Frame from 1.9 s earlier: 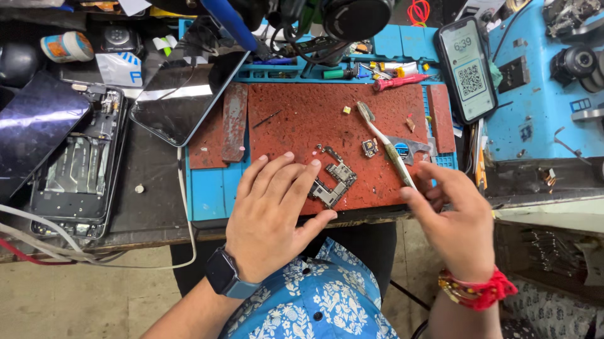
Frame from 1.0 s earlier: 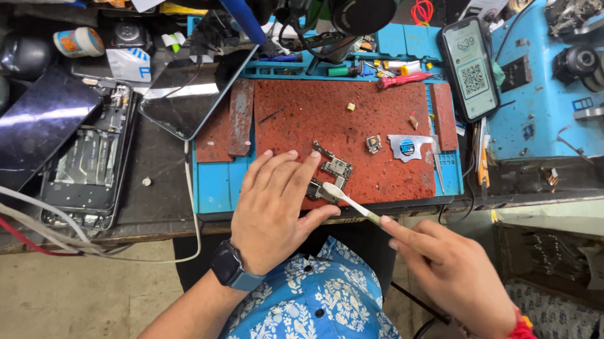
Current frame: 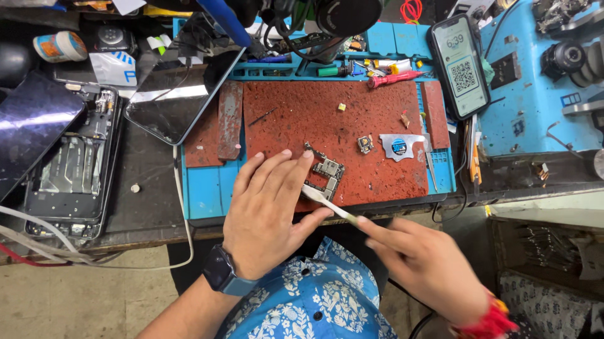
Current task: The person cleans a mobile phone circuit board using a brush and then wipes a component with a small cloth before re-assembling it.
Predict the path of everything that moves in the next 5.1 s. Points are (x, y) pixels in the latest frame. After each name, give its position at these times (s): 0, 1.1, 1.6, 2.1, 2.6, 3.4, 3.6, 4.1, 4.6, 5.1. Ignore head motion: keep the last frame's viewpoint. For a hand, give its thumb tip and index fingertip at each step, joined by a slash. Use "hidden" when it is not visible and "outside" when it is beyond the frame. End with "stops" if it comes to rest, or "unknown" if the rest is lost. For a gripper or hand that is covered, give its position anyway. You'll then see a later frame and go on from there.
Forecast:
white toothbrush: (342, 213) (353, 218) (350, 202) (341, 196) (347, 202) (424, 140) (417, 129) (423, 122) (352, 207) (354, 207)
right hand: (373, 250)/(360, 220) (367, 269)/(354, 221) (368, 259)/(354, 207) (353, 247)/(343, 196) (359, 256)/(346, 202) (420, 182)/(437, 140) (413, 167)/(424, 132) (434, 158)/(439, 130) (370, 247)/(362, 214) (376, 251)/(361, 213)

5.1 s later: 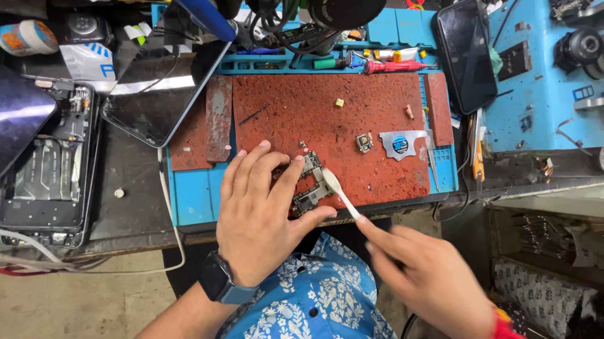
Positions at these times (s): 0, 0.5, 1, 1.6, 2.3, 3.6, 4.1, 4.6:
white toothbrush: (351, 208) (345, 196) (356, 210) (351, 210) (352, 210) (399, 172) (403, 187) (425, 175)
phone circuit board: (312, 183) (312, 183) (316, 186) (319, 197) stops
thin dark blade: (253, 114) (253, 114) (253, 114) (258, 119) (264, 124) (336, 161) (368, 203) (369, 196)
left hand: (330, 210)/(300, 160) (330, 210)/(299, 161) (307, 190)/(299, 154) (293, 148)/(293, 142) (255, 131)/(250, 132) (324, 173)/(323, 166) (360, 224)/(365, 210) (355, 212)/(356, 198)
right hand: (374, 254)/(359, 215) (367, 237)/(354, 205) (378, 251)/(362, 217) (372, 249)/(358, 216) (369, 252)/(358, 220) (398, 216)/(410, 177) (373, 207)/(375, 199) (401, 193)/(394, 189)

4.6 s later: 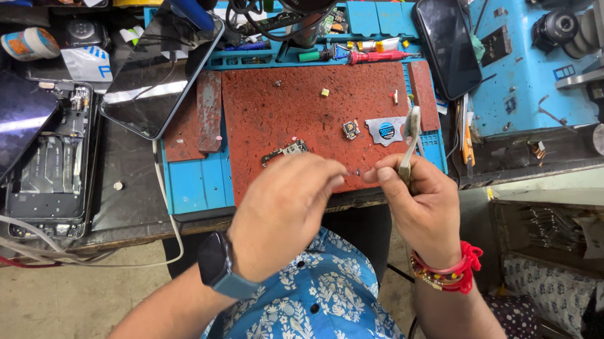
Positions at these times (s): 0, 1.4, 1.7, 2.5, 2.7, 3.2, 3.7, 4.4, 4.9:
white toothbrush: (409, 153) (425, 149) (415, 145) (413, 126) (364, 184) (333, 172) (346, 177) (411, 95) (408, 85)
phone circuit board: (293, 150) (312, 166) stops
thin dark blade: (353, 174) (289, 94) stops
left hand: (337, 186)/(337, 173) (310, 210)/(295, 151) (309, 207)/(288, 144) (305, 200)/(295, 153) (306, 200)/(295, 162) (305, 199)/(282, 145) (305, 199)/(284, 146) (306, 199)/(294, 153) (309, 200)/(293, 153)
right hand: (387, 172)/(380, 169) (427, 176)/(434, 143) (418, 171)/(427, 138) (421, 150)/(430, 125) (386, 211)/(372, 179) (356, 209)/(339, 171) (373, 215)/(353, 179) (409, 126)/(418, 95) (389, 138)/(383, 112)

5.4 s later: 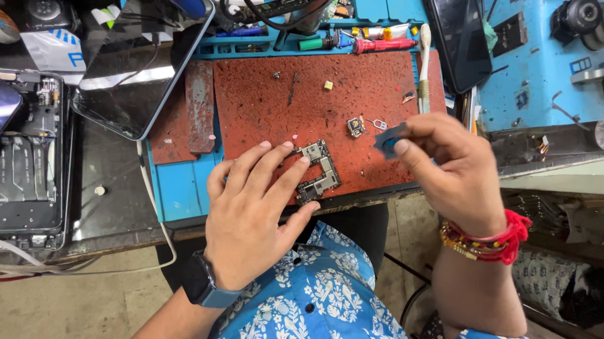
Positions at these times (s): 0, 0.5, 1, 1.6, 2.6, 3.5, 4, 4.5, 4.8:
flat metal pry tool with blue logo: (392, 142) (353, 152) (359, 147) (359, 155) (356, 167) stops
left hand: (313, 207)/(303, 160) (312, 209)/(310, 170) (312, 210)/(317, 170) (316, 211)/(308, 161) stops
right hand: (400, 146)/(399, 131) (358, 149)/(351, 124) (363, 139)/(359, 118) (357, 150)/(362, 127) (353, 159)/(348, 145) stops

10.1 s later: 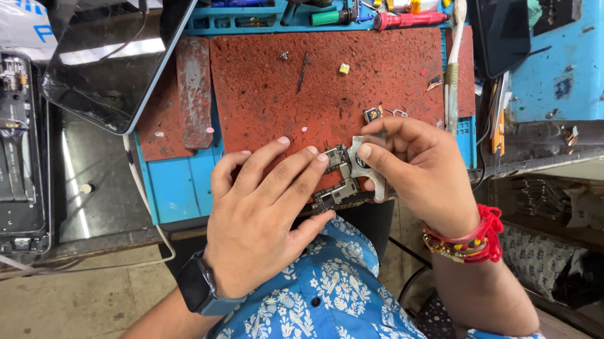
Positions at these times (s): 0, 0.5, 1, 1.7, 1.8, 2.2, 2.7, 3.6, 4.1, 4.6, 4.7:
flat metal pry tool with blue logo: (366, 160) (368, 162) (370, 160) (374, 163) (374, 163) (375, 164) (373, 165) (377, 164) (393, 163) (385, 188) (381, 181)
right hand: (366, 149)/(362, 135) (368, 153)/(364, 137) (372, 151)/(367, 134) (376, 156)/(374, 136) (376, 156)/(375, 137) (377, 156)/(375, 139) (375, 156)/(374, 138) (351, 174)/(362, 150) (395, 151)/(388, 143) (394, 189)/(386, 172) (388, 183)/(390, 151)

